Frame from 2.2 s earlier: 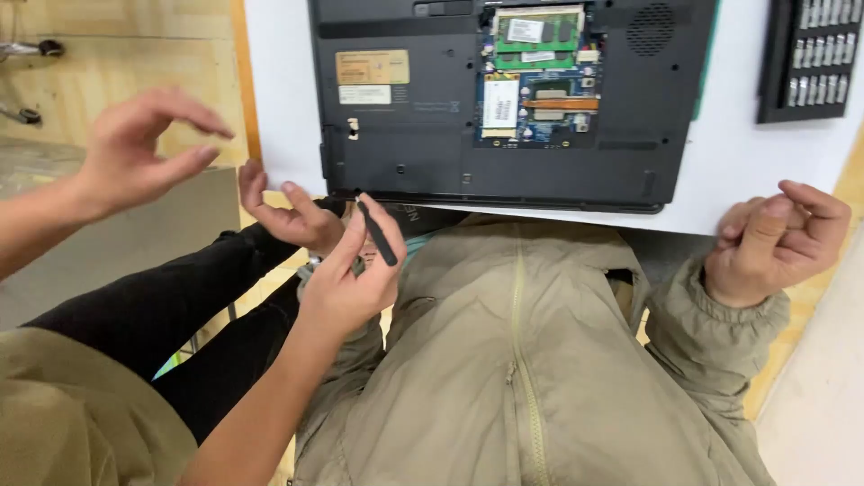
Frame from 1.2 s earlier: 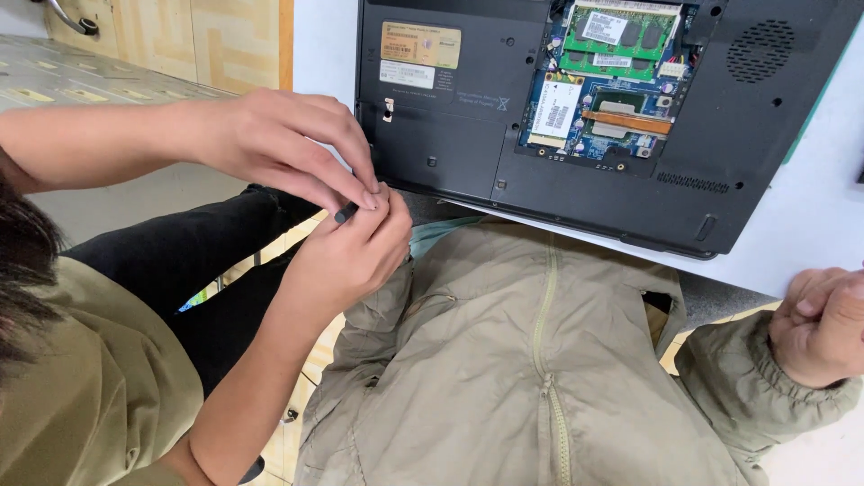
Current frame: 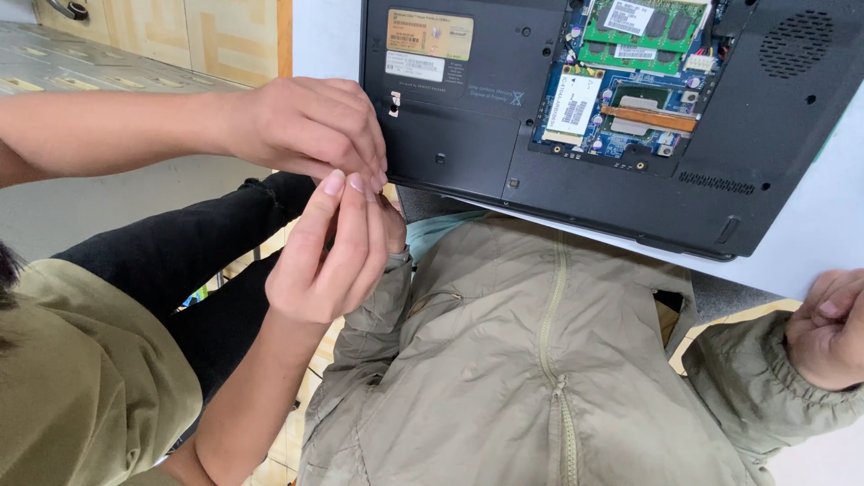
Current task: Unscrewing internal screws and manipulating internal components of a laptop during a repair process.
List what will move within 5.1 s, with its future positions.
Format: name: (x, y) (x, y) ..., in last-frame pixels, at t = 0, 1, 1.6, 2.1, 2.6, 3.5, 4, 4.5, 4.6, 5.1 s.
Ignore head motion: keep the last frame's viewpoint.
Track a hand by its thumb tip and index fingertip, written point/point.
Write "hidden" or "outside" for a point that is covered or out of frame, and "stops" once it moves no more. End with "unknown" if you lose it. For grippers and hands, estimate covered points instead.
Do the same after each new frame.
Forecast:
left hand: (377, 200)/(368, 188) (382, 201)/(375, 197) (388, 189)/(386, 194) (387, 256)/(368, 262) (328, 254)/(333, 262) (364, 173)/(387, 199) (357, 155)/(400, 190) (361, 156)/(363, 189) (360, 163)/(360, 190) (378, 181)/(419, 192)
right hand: (860, 280)/(837, 312) (860, 286)/(832, 319) (847, 255)/(801, 275) (836, 298)/(821, 278) (833, 300)/(824, 281) (863, 253)/(818, 287) (862, 254)/(818, 282) outside/(825, 271) (863, 253)/(829, 256) outside/(822, 279)

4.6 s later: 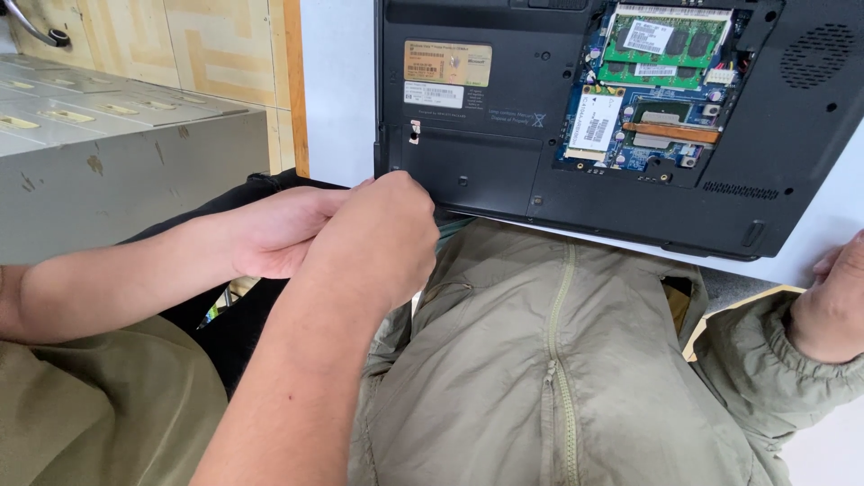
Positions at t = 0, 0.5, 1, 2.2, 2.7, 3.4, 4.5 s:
left hand: (376, 196)/(378, 223) (396, 213)/(434, 218) (400, 182)/(432, 196) (390, 184)/(432, 201) (391, 185)/(438, 199) (400, 196)/(420, 195) (390, 182)/(442, 197)
right hand: outside/(831, 243) outside/(826, 266) outside/(827, 262) outside outside outside outside/(856, 218)

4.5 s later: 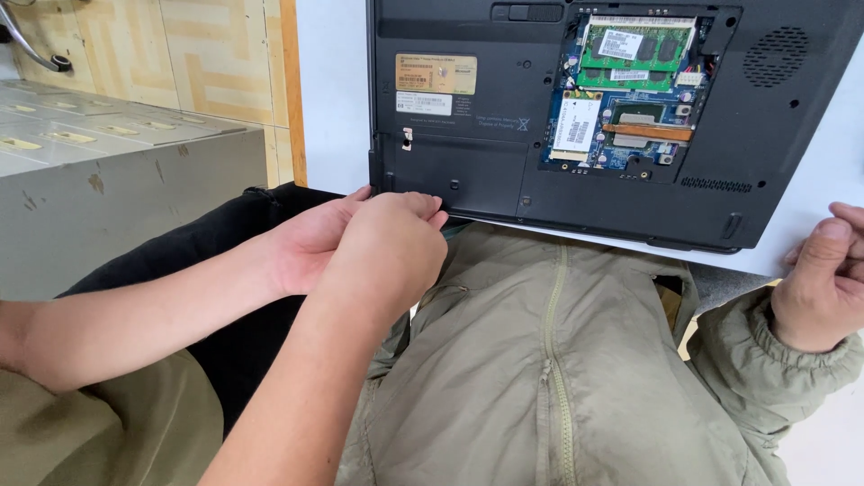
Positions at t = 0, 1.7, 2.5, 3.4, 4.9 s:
left hand: (385, 188)/(435, 201) (397, 300)/(393, 191) (368, 221)/(362, 164) (417, 239)/(435, 211) (379, 249)/(397, 254)
right hand: (839, 221)/(830, 212) (678, 286)/(737, 266) (752, 261)/(769, 242) (773, 249)/(776, 234) outside/(860, 200)

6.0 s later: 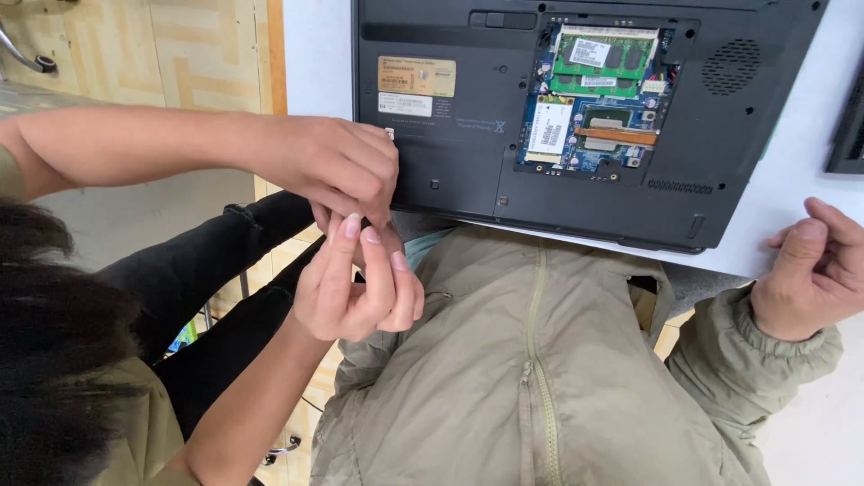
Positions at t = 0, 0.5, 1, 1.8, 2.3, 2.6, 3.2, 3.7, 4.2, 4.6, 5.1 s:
black precision screwdriver: hidden hidden hidden (425, 290) (425, 290) (425, 290) (466, 278) outside outside outside outside
small silver screwdriver bit: hidden hidden hidden hidden (400, 228) (421, 194) (461, 129) (497, 69) outside outside outside
left hand: (401, 275)/(393, 261) (403, 274)/(394, 267) (390, 256)/(385, 257) (358, 219)/(385, 217) (410, 287)/(465, 329) (419, 283)/(466, 322) (443, 290)/(450, 301) (474, 77)/(497, 74) outside outside (627, 41)/(623, 60)
right hand: (816, 217)/(814, 203) (819, 220)/(817, 207) (820, 222)/(813, 204) (818, 243)/(784, 263) (532, 246)/(524, 212) (479, 299)/(451, 288) (471, 357)/(451, 339) outside outside outside outside

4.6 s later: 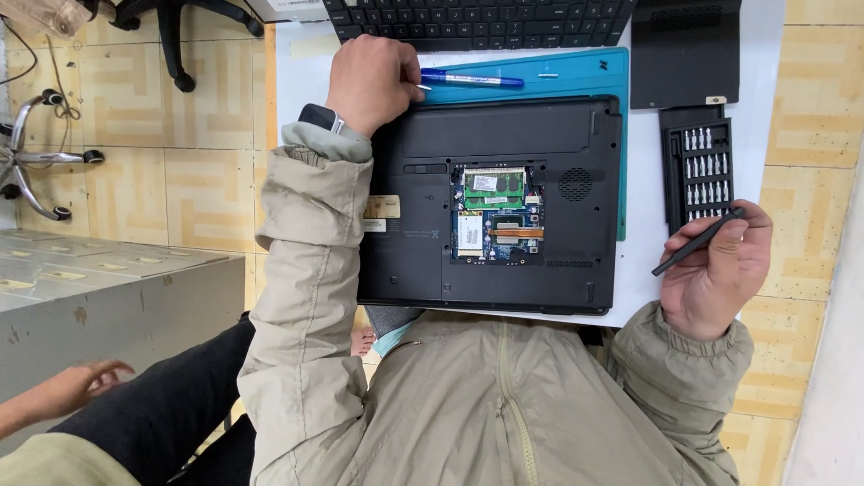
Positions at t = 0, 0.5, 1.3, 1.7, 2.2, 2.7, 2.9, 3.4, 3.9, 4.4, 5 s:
black precision screwdriver: (698, 242) (668, 227) (596, 251) (571, 268) (549, 280) (481, 294) (447, 296) (401, 265) (400, 260) (382, 275) (414, 252)
small silver screwdriver bit: (424, 88) (452, 139) (522, 267) (502, 278) (475, 294) (413, 308) (377, 299) (341, 288) (335, 274) (341, 277) (347, 280)
left hand: (418, 92)/(412, 84) (485, 176)/(486, 185) (510, 271)/(503, 273) (493, 279)/(490, 281) (462, 296)/(454, 300) (404, 311)/(400, 321) (374, 304)/(371, 313) (342, 291)/(341, 300) (337, 279)/(335, 288) (334, 276)/(339, 287) (335, 280)/(336, 281)
right hand: (739, 220)/(737, 209) (715, 219)/(723, 218) (640, 238)/(656, 234) (614, 256)/(640, 254) (592, 272)/(620, 262) (517, 289)/(541, 276) (480, 297)/(501, 280) (425, 259)/(458, 250) (429, 255)/(454, 245) (402, 288)/(410, 252) (419, 251)/(456, 220)

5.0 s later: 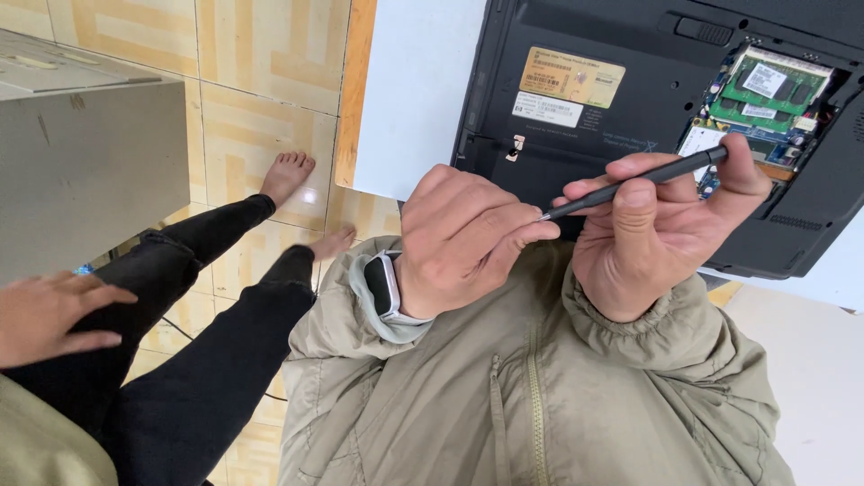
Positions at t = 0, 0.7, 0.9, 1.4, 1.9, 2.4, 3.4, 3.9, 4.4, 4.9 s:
black precision screwdriver: (637, 182) (640, 224) (613, 240) (555, 249) (503, 278) (519, 253) (552, 223) (494, 233) (472, 259) (477, 243)
small silver screwdriver bit: (545, 217) (538, 227) (525, 229) (494, 223) hidden hidden (485, 235) (441, 235) hidden hidden
left hand: (551, 223)/(537, 219) (459, 196)/(458, 192) (369, 168)/(397, 183) (377, 149)/(417, 172) (379, 157)/(421, 177) (382, 162)/(422, 183) (386, 165)/(423, 180) (386, 170)/(421, 180) (386, 165)/(426, 185) (389, 166)/(428, 186)
right hand: (641, 180)/(725, 143) (630, 226)/(734, 225) (594, 245)/(697, 253) (524, 250)/(596, 258) (500, 255)/(515, 275) (500, 250)/(504, 254) (520, 227)/(611, 216) (479, 232)/(535, 232) (470, 266)/(457, 235) (465, 247)/(473, 242)

